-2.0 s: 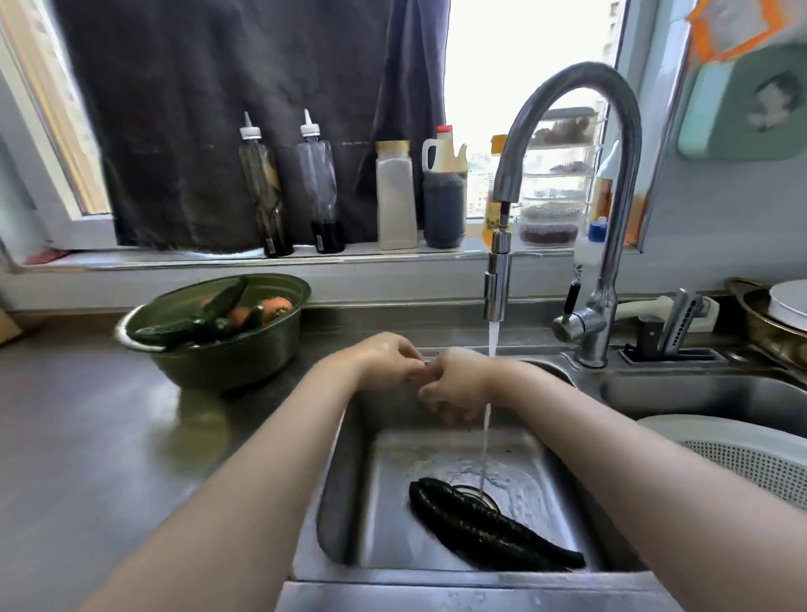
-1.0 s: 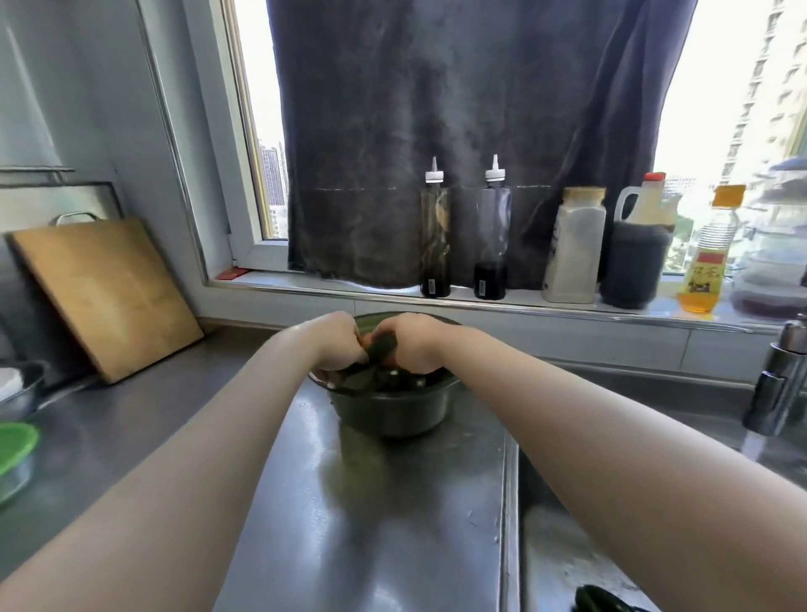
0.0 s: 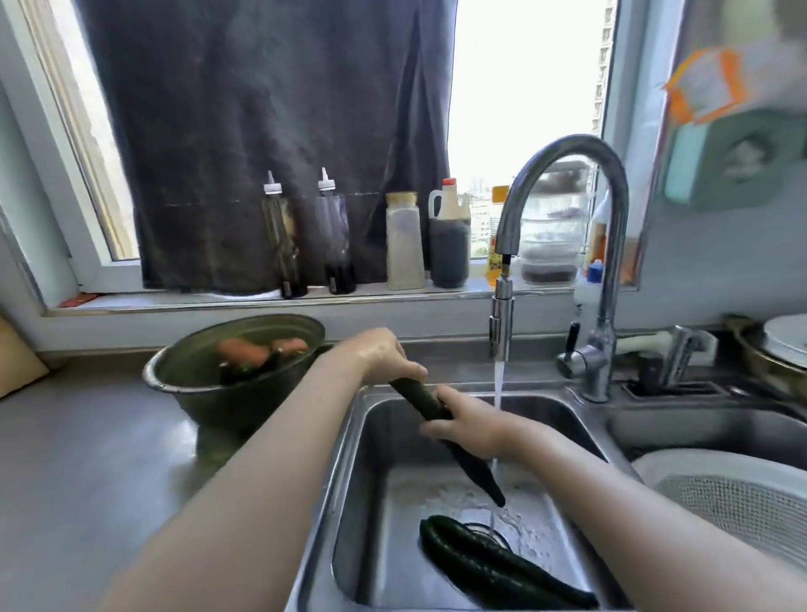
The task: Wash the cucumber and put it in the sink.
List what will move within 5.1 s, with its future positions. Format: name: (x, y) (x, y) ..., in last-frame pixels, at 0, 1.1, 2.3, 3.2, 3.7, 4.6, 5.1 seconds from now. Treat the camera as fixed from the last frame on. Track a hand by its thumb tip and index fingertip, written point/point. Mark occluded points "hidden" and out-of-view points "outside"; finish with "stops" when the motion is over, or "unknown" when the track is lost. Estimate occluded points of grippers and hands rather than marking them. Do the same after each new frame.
long dark green cucumber: (446, 432) (505, 479) (516, 474) (488, 424) (456, 415) (479, 412) (490, 423)
left hand: (426, 370)/(403, 383) (473, 372)/(493, 400) (475, 379)/(480, 387) (472, 386)/(477, 391) (438, 375)/(443, 383) (465, 382)/(477, 393) (469, 384)/(482, 391)
right hand: (419, 429)/(429, 418) (487, 431)/(477, 448) (473, 428)/(482, 446) (494, 405)/(492, 452) (475, 422)/(470, 434) (509, 411)/(519, 453) (505, 405)/(512, 466)

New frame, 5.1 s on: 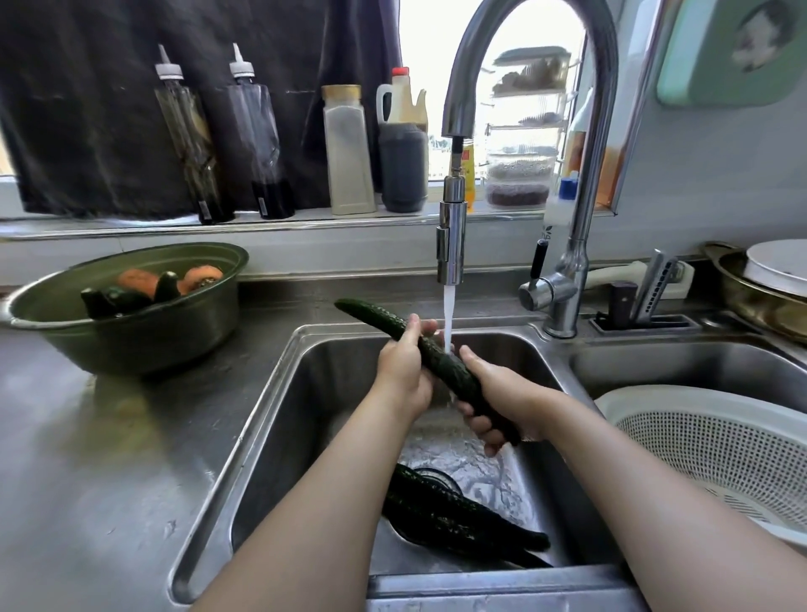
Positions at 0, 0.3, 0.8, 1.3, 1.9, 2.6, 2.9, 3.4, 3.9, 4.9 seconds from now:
long dark green cucumber: (439, 361) (457, 367) (458, 387) (462, 413) (475, 423) (493, 419) (489, 419) (437, 372) (411, 358) (431, 345)
left hand: (419, 319)/(433, 327) (429, 315)/(454, 333) (404, 300)/(435, 323) (421, 310)/(430, 335) (431, 316)/(439, 335) (432, 320)/(455, 343) (446, 320)/(454, 336) (411, 319)/(418, 329) (377, 310)/(383, 323) (423, 315)/(440, 322)
right hand: (459, 341)/(463, 408) (460, 334)/(457, 403) (444, 352)/(437, 390) (438, 386)/(432, 399) (436, 398)/(434, 399) (439, 409)/(453, 409) (436, 406)/(445, 403) (423, 384)/(443, 391) (456, 343)/(460, 390) (459, 335)/(439, 366)

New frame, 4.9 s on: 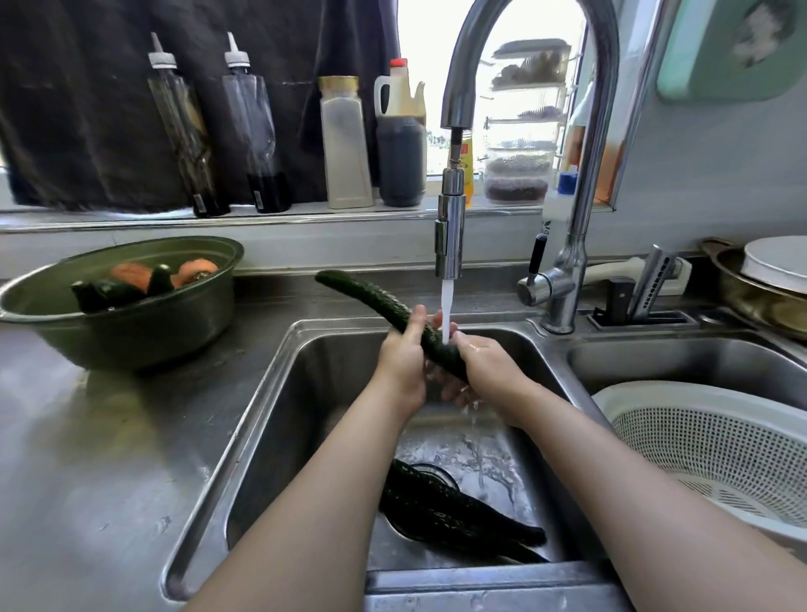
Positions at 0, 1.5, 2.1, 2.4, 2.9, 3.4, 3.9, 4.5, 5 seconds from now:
long dark green cucumber: (429, 341) (471, 395) (459, 419) (451, 394) (479, 387) (468, 395) (414, 376) (447, 383) (429, 387)
left hand: (421, 310)/(437, 317) (447, 323)/(441, 332) (428, 291)/(438, 325) (410, 297)/(394, 292) (467, 338)/(462, 343) (404, 316)/(412, 318) (366, 339)/(335, 323) (448, 346)/(429, 382) (381, 364)/(372, 392)
right hand: (456, 330)/(437, 361) (452, 339)/(444, 398) (431, 376)/(432, 415) (447, 424)/(435, 406) (461, 352)/(452, 394) (456, 358)/(451, 413) (437, 387)/(448, 404) (461, 349)/(495, 392) (462, 363)/(480, 409)

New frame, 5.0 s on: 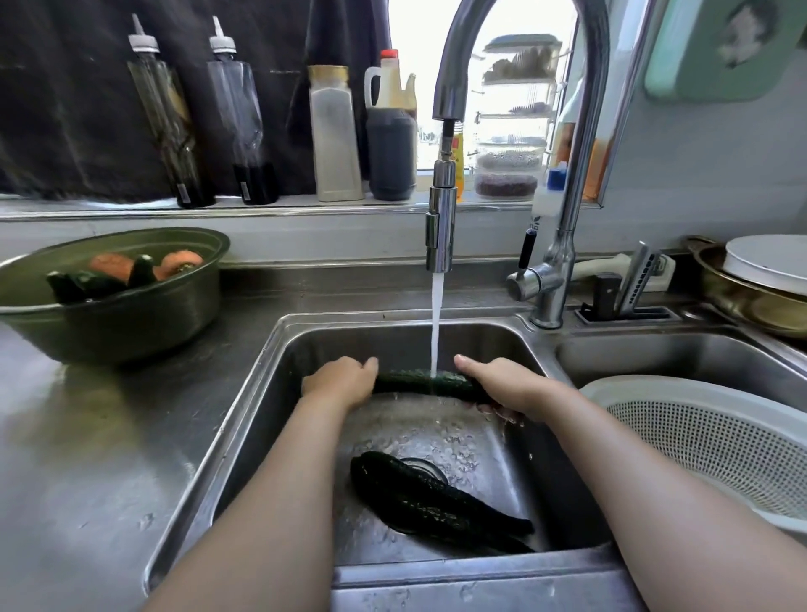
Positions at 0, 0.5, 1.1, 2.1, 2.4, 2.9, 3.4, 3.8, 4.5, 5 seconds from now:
long dark green cucumber: (419, 382) (425, 441) (432, 447) stops
long dark green cucumber: (141, 273) (141, 273) (141, 273) (139, 261) (130, 218) (257, 224) (420, 351) (437, 376) (425, 391) (451, 386)
left hand: (372, 358)/(362, 387) (414, 421)/(405, 419) (363, 321)/(354, 342) (112, 259)/(118, 229) (135, 241)/(143, 212) (218, 232)/(241, 214) (405, 339)/(395, 351) (451, 371)/(450, 379) (415, 360)/(395, 386) (389, 310)/(398, 308)
right hand: (453, 357)/(470, 402) (436, 445)/(457, 456) (355, 338)/(360, 349) (137, 204)/(128, 211) (125, 113)/(117, 118) (317, 203)/(311, 217) (462, 340)/(461, 354) (441, 343)/(460, 389) (431, 406)/(437, 401) (432, 355)/(435, 399)

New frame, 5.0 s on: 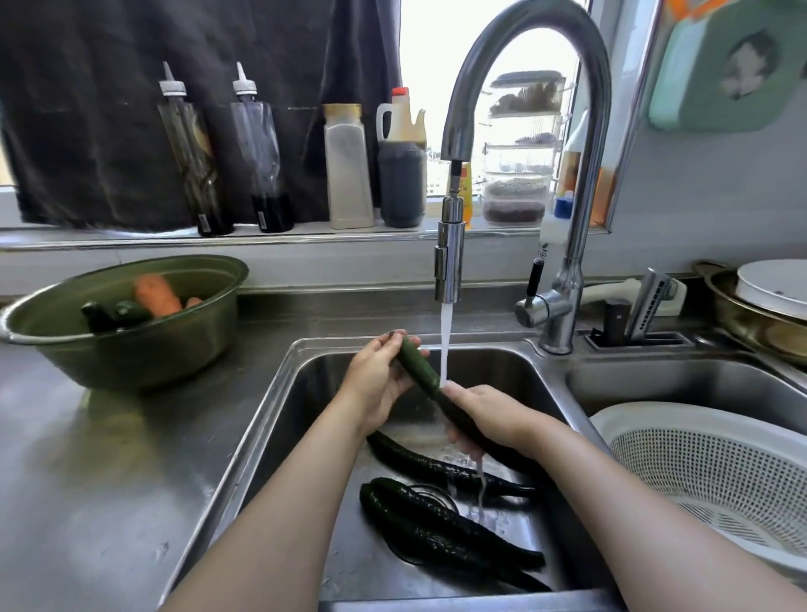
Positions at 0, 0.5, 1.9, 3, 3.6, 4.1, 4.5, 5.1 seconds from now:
long dark green cucumber: (460, 414) (479, 438) (486, 424) (431, 394) (436, 388) (434, 397) (453, 400) (470, 407)
left hand: (398, 338)/(407, 336) (427, 340)/(439, 346) (445, 351)/(461, 358) (414, 340)/(413, 343) (427, 348)/(432, 357) (420, 338)/(436, 364) (420, 333)/(433, 353) (424, 342)/(425, 340)
right hand: (441, 382)/(444, 427) (442, 357)/(432, 400) (456, 353)/(453, 406) (433, 372)/(441, 425) (438, 366)/(442, 410) (438, 385)/(428, 416) (444, 361)/(445, 423) (447, 367)/(457, 421)

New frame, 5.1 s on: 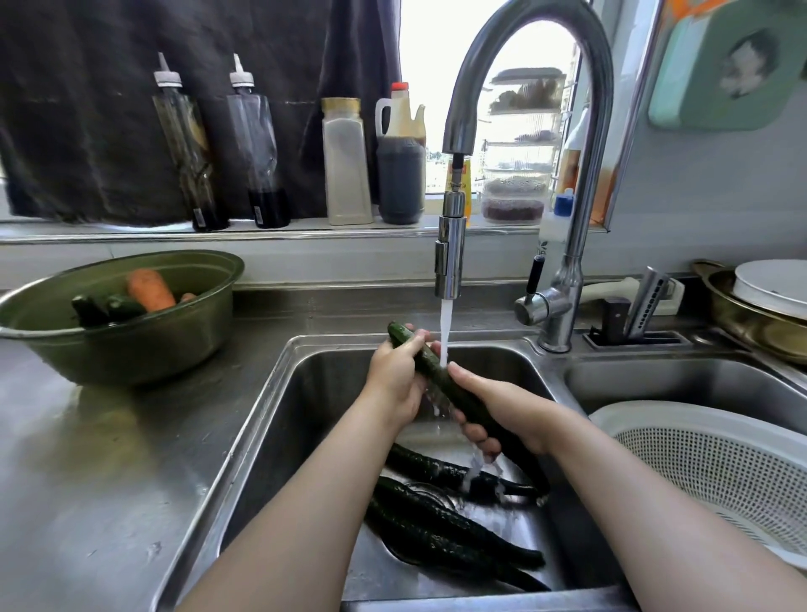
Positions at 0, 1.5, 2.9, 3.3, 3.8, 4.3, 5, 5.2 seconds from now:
long dark green cucumber: (469, 404) (493, 425) (505, 441) (491, 450) (463, 438) (423, 379) (427, 375) (440, 386)
left hand: (423, 338)/(424, 336) (428, 328)/(436, 348) (447, 378)/(465, 361) (459, 371)/(464, 364) (408, 331)/(426, 334) (403, 346)/(419, 352) (415, 339)/(418, 337) (434, 348)/(439, 356)
right hand: (447, 363)/(456, 418) (472, 378)/(474, 411) (470, 360)/(470, 413) (464, 349)/(461, 416) (434, 377)/(427, 400) (431, 371)/(433, 406) (456, 358)/(444, 414) (456, 361)/(443, 405)

